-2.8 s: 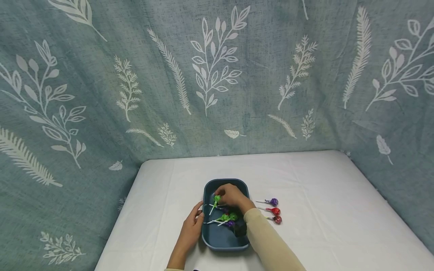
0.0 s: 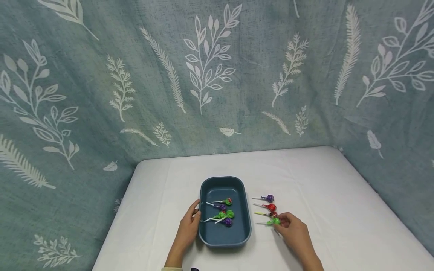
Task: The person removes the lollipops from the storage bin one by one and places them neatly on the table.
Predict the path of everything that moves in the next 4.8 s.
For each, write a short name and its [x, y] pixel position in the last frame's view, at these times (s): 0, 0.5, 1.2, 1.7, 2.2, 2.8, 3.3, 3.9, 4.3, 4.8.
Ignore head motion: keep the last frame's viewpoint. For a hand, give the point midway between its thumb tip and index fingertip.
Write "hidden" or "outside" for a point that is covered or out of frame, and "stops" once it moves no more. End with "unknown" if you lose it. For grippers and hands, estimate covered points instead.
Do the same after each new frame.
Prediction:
right hand: [279, 219] [279, 219] [274, 200] [249, 186] [234, 183] [229, 189] [231, 194] [230, 196] [228, 197] [225, 196]

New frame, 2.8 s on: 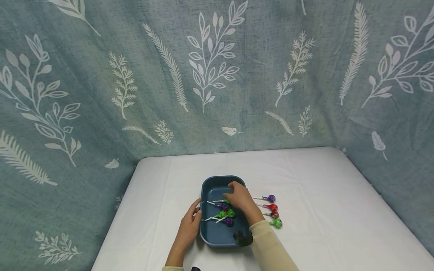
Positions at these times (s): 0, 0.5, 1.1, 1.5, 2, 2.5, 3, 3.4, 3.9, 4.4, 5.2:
green and red lollipop: [226, 201] [225, 200] [223, 200] [221, 199] [220, 198] [220, 194] [232, 190] [249, 191] [270, 193] [288, 198] [294, 201]
right hand: [231, 188] [232, 194] [232, 196] [229, 197] [226, 196] [226, 192] [238, 189] [253, 190] [274, 191] [291, 195] [300, 197]

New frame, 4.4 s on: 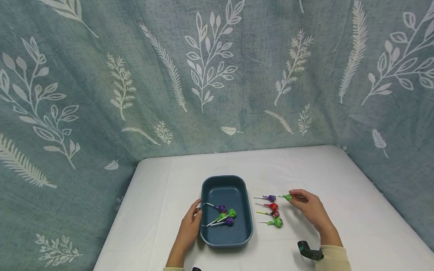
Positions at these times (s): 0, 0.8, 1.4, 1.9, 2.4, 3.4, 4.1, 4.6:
right hand: [291, 194] [300, 196] [300, 195] [296, 182] [274, 175] [232, 182] [226, 202] [227, 206]

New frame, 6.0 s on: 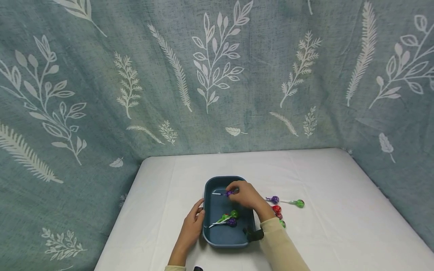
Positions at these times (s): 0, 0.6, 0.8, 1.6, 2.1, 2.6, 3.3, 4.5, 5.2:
purple lollipop: [229, 193] [252, 190] [262, 192] [295, 206] [302, 213] [302, 212] hidden [303, 211] [303, 211]
right hand: [233, 193] [255, 189] [266, 190] [299, 203] [306, 210] [307, 210] [281, 191] [236, 208] [235, 210]

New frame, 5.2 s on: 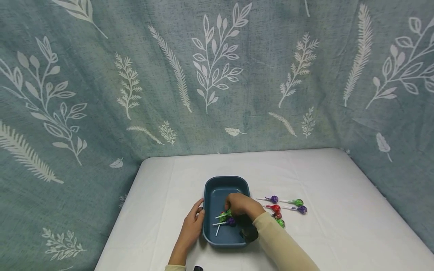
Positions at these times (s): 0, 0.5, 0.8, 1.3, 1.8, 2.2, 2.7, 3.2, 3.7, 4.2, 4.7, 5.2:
green lollipop: [229, 213] [224, 208] [224, 204] [223, 198] [239, 190] [265, 193] [287, 203] [302, 211] [304, 217] stops
right hand: [235, 209] [232, 206] [231, 203] [229, 196] [242, 189] [267, 191] [289, 200] [304, 208] [307, 213] [307, 212] [281, 200] [229, 212]

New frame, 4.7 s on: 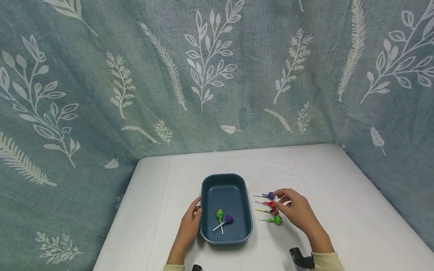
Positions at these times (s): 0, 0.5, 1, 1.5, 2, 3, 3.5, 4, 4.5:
green and red lollipop: [220, 215] [220, 215] [218, 217] [220, 216] [221, 214] [214, 198] stops
right hand: [277, 196] [226, 209] [223, 218] [226, 215] [227, 212] [219, 192] [218, 195] [219, 197] [221, 197]

